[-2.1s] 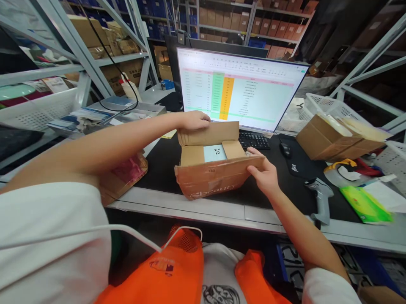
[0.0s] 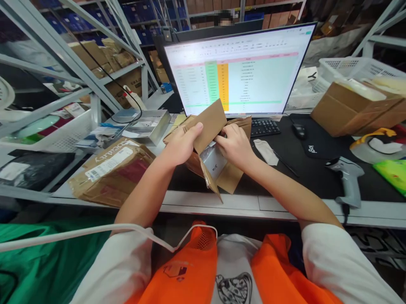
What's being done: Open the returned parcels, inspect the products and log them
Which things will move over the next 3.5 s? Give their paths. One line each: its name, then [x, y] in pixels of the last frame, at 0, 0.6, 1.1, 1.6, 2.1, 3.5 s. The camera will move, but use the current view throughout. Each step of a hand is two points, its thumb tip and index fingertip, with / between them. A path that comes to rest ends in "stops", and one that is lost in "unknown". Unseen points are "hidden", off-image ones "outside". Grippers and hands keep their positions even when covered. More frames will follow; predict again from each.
clear plastic bag: hidden [284, 142] [313, 152] stops
white sachet: hidden [286, 156] [296, 155] stops
pale blue and pink product box: [213, 162] [204, 158] [208, 159] [212, 160] [223, 160] [280, 173]
pale blue and pink product box: hidden [217, 145] [223, 146] [230, 146] [237, 147] [294, 153]
left hand: [202, 121]/[206, 123] [182, 114]/[182, 115] unknown
right hand: [218, 138]/[216, 142] [306, 125]/[297, 124] [309, 164]/[302, 161] [213, 159]/[209, 145] [240, 182]/[238, 161] [289, 197]/[308, 177]

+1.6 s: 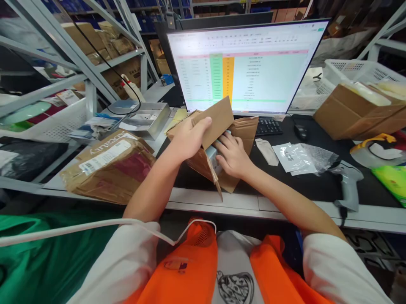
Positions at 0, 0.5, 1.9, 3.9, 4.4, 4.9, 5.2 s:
clear plastic bag: [315, 158] [315, 158] [315, 158] [315, 158] [315, 158] [336, 165] [322, 154]
pale blue and pink product box: [214, 158] [225, 158] [283, 175] [269, 175] [269, 175] [273, 177] [265, 179]
pale blue and pink product box: [233, 145] [240, 146] [300, 156] [285, 153] stops
right hand: [215, 157]/[211, 142] [242, 182]/[241, 160] [291, 200]/[313, 181] [200, 241]/[192, 232] [341, 207]/[332, 201] [316, 155]/[317, 147] [313, 151]/[318, 153]

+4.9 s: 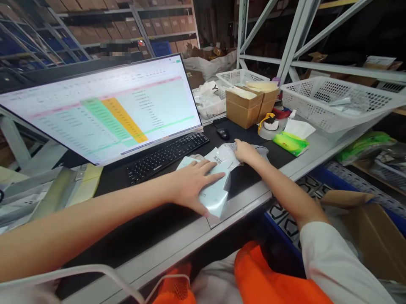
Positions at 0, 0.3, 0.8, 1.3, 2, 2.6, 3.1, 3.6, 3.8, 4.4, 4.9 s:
clear plastic bag: [249, 153] [235, 150] [261, 113] hidden hidden hidden hidden hidden hidden hidden hidden
pale blue and pink product box: [206, 193] [202, 198] [196, 188] [200, 187] [179, 212] [95, 242] stops
pale blue and pink product box: [197, 163] [197, 163] [197, 163] [197, 163] [167, 178] [96, 213] [98, 209] stops
gray barcode scanner: [262, 159] [262, 159] [262, 159] [262, 159] [262, 159] [262, 159] [262, 158] [273, 159] [273, 172] [261, 185] [268, 167]
left hand: [207, 217]/[223, 173] [197, 214]/[219, 178] [198, 204]/[219, 171] [200, 204]/[219, 172] [177, 223]/[184, 201] [108, 257]/[113, 237] [231, 169]/[225, 161] [225, 165]/[222, 162] [220, 164]/[221, 166] [196, 152]/[199, 159] [197, 157]/[200, 158]
right hand: [236, 151]/[235, 143] [232, 149]/[235, 149] [270, 95]/[271, 98] unknown

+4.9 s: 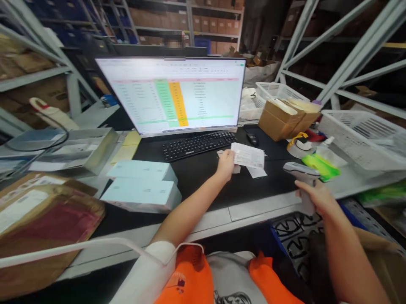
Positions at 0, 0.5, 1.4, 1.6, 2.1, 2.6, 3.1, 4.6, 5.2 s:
white sachet: [248, 155] [251, 171] [251, 171] [252, 172] [242, 165] [233, 186] [225, 191] [227, 194] [227, 195]
white sachet: [257, 171] [257, 171] [248, 159] [251, 159] [246, 161] [224, 179] [220, 179] [223, 180] [224, 181]
gray barcode scanner: [304, 180] [289, 171] [295, 172] stops
left hand: [233, 152]/[236, 154] [243, 174]/[241, 166] [247, 179]/[246, 168] [245, 177]/[240, 164] [235, 160]/[240, 156] [218, 172]/[219, 179] [213, 181]/[211, 190] [214, 184]/[212, 193] [214, 185]/[210, 194]
right hand: [293, 181]/[297, 183] [279, 170]/[280, 166] [240, 159]/[246, 156] [242, 158]/[244, 156] [253, 156]/[251, 158] [232, 147]/[229, 149] [218, 146]/[219, 142] [211, 143]/[213, 139] [216, 151]/[218, 145]

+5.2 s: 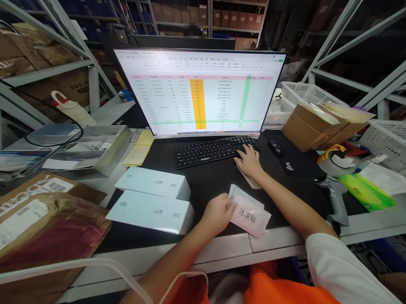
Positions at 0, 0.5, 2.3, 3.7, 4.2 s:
pale blue and pink product box: [151, 213] [151, 213] [91, 271] [74, 283] [74, 283]
pale blue and pink product box: [154, 183] [154, 183] [154, 183] [187, 191] [197, 192]
gray barcode scanner: [336, 198] [336, 198] hidden [270, 222] [287, 218]
left hand: [235, 203]/[230, 213] [235, 203]/[230, 213] outside [164, 209]/[168, 199] [184, 201]/[171, 195]

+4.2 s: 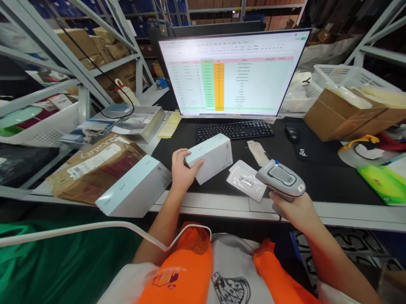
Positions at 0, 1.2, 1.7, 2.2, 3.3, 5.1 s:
white sachet: [246, 183] [245, 179] outside hidden hidden hidden
white sachet: [246, 171] [248, 170] outside hidden hidden hidden
pale blue and pink product box: [134, 189] [134, 189] [134, 189] [134, 189] [173, 234] hidden
pale blue and pink product box: [209, 158] [199, 159] [199, 159] [199, 159] [168, 181] outside
gray barcode scanner: [281, 183] [323, 173] stops
left hand: [199, 160]/[190, 154] [168, 205]/[169, 210] unknown
right hand: [270, 194]/[268, 186] [247, 180]/[253, 175] outside [279, 159]/[278, 156] [178, 187]/[191, 158] outside

